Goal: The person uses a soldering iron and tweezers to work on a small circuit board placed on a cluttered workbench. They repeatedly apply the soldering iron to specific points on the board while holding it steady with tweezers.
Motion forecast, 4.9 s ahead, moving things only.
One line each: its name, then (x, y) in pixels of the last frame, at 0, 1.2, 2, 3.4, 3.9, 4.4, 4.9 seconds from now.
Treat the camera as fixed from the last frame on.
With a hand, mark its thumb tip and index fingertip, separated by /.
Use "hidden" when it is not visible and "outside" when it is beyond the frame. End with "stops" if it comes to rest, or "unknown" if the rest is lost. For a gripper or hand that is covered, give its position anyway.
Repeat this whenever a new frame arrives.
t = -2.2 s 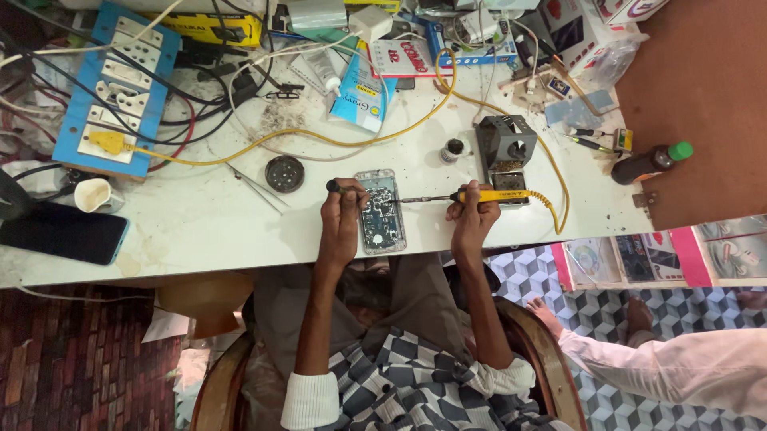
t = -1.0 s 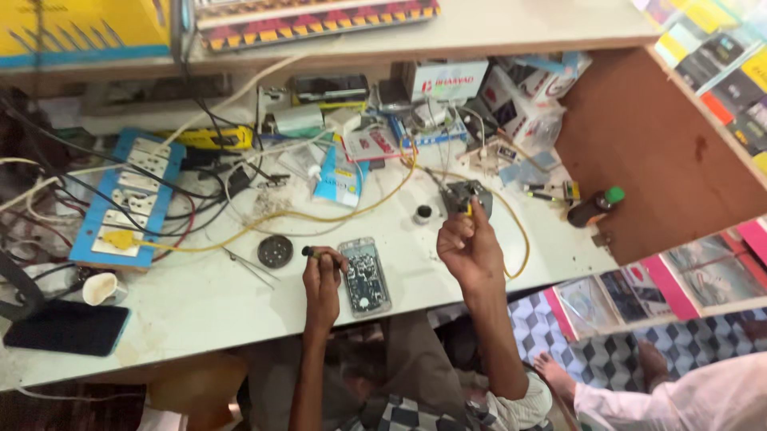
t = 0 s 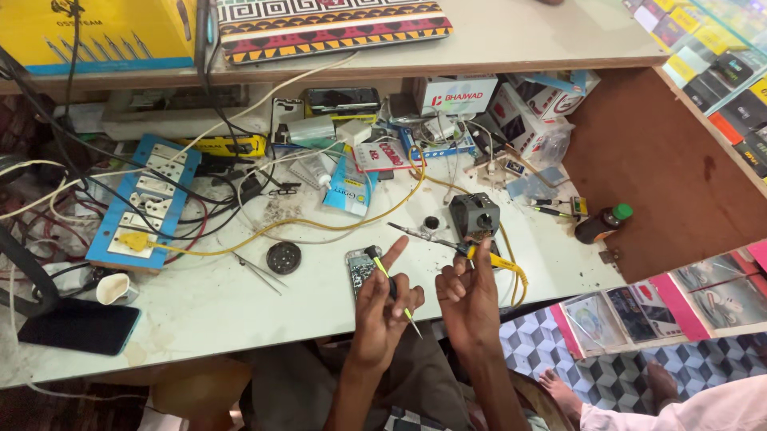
yellow soldering iron: (465, 250) (506, 136) (498, 149) (498, 188) (458, 259) (447, 270) (443, 270)
small green and black screwdriver: (393, 289) (336, 277) (336, 256) (344, 263) (340, 262) stops
left hand: (377, 271)/(404, 241) (330, 269)/(348, 263) (341, 251)/(352, 246) (347, 257)/(358, 254) (345, 261)/(355, 259) (344, 259)/(355, 256) (342, 258)/(352, 251)
right hand: (492, 247)/(471, 254) (531, 132)/(514, 144) (523, 144)/(508, 156) (517, 180)/(499, 192) (479, 246)/(464, 256) (457, 255)/(453, 266) (452, 256)/(444, 268)

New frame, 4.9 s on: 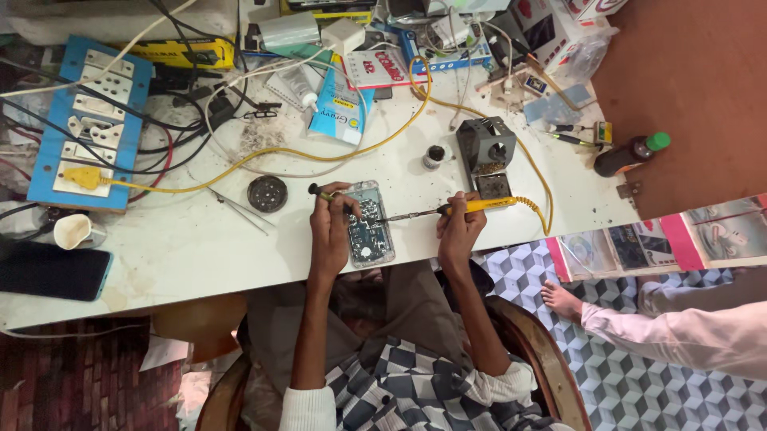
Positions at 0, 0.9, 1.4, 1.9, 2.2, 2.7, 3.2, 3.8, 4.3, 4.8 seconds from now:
small green and black screwdriver: (333, 200) (348, 206) (341, 211) (345, 211) (339, 209) (340, 211) (343, 211) stops
left hand: (339, 196)/(350, 187) (352, 204)/(334, 177) (347, 212)/(331, 188) (347, 213)/(334, 190) (345, 212)/(328, 189) (345, 213)/(330, 188) (344, 220)/(333, 192) (348, 220)/(336, 195) (351, 218)/(338, 197) (353, 217)/(337, 195)

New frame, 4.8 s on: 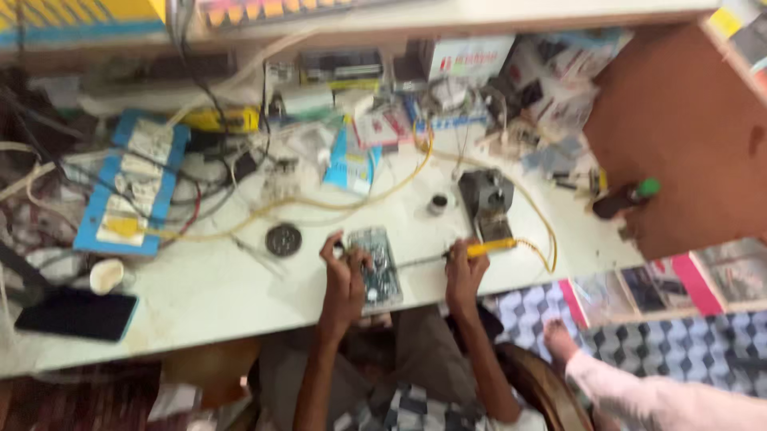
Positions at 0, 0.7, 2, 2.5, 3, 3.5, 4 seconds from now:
left hand: (358, 258)/(342, 237) (362, 261)/(353, 240) (355, 259)/(341, 241) (356, 265)/(347, 246) (358, 267)/(356, 249) (361, 266)/(356, 247) (364, 268)/(368, 261)

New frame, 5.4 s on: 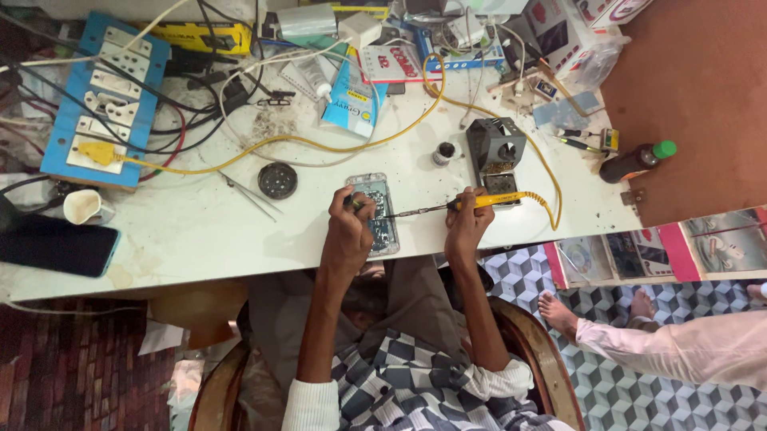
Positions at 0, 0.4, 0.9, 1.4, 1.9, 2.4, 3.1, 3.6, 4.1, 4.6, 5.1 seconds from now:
left hand: (362, 214)/(349, 190) (357, 218)/(348, 193) (359, 227)/(353, 202) (361, 230)/(357, 203) (361, 216)/(351, 188) (357, 221)/(349, 190) (358, 216)/(349, 189) (360, 216)/(349, 190) (365, 224)/(371, 205) (361, 207)/(356, 191) (352, 214)/(337, 192)

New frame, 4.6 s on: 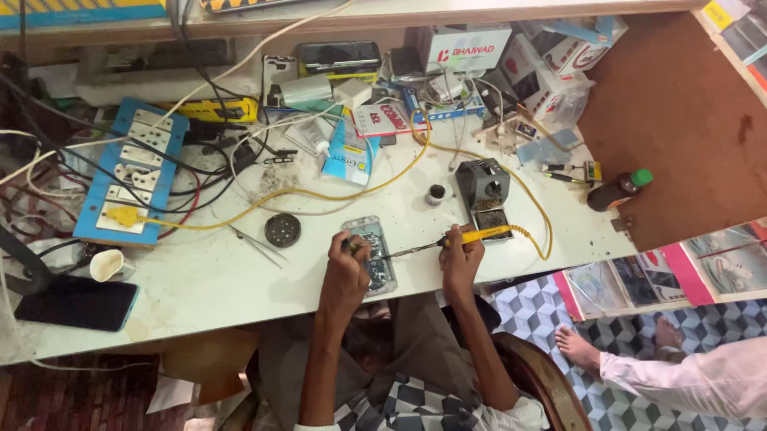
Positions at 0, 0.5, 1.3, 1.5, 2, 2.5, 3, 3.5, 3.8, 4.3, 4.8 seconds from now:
yellow soldering iron: (447, 242) (447, 248) (444, 248) (446, 245) (443, 248) (445, 246) (448, 255) (447, 255) (452, 254) (461, 249) (457, 251)
small green and black screwdriver: (356, 248) (344, 252) (341, 250) (342, 249) (341, 252) (344, 252) (343, 258) (348, 258) stops
left hand: (360, 253)/(354, 238) (351, 260)/(336, 240) (345, 259)/(331, 232) (346, 261)/(331, 234) (347, 260)/(332, 236) (350, 264)/(350, 245) (354, 260)/(338, 241) (355, 267)/(341, 243) (352, 267)/(337, 247) (362, 267)/(348, 241) (359, 262)/(342, 240)
right hand: (456, 225)/(450, 238) (455, 234)/(448, 245) (451, 230)/(447, 244) (453, 229)/(446, 241) (451, 233)/(447, 245) (451, 233)/(450, 245) (455, 239)/(450, 251) (454, 240)/(449, 253) (460, 245)/(453, 255) (471, 236)/(466, 244) (468, 235)/(461, 246)

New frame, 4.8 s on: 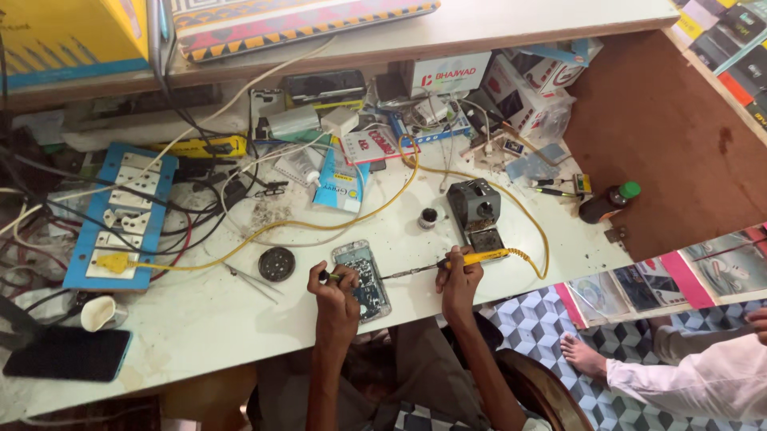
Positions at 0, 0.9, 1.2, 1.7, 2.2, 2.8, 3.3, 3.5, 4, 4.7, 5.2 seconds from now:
yellow soldering iron: (448, 263) (450, 263) (453, 261) (456, 262) (444, 260) (439, 258) (436, 256) (438, 258) (436, 253) (439, 263) (439, 259)
small green and black screwdriver: (338, 279) (337, 277) (338, 275) (330, 275) stops
left hand: (349, 283)/(330, 263) (346, 285)/(329, 263) (348, 281)/(333, 264) (345, 275)/(330, 263) (336, 270)/(317, 256) (334, 273)/(316, 257) stops
right hand: (457, 246)/(451, 258) (456, 242)/(450, 257) (460, 247)/(454, 260) (465, 248)/(460, 258) (452, 242)/(448, 253) (445, 241)/(439, 252) stops

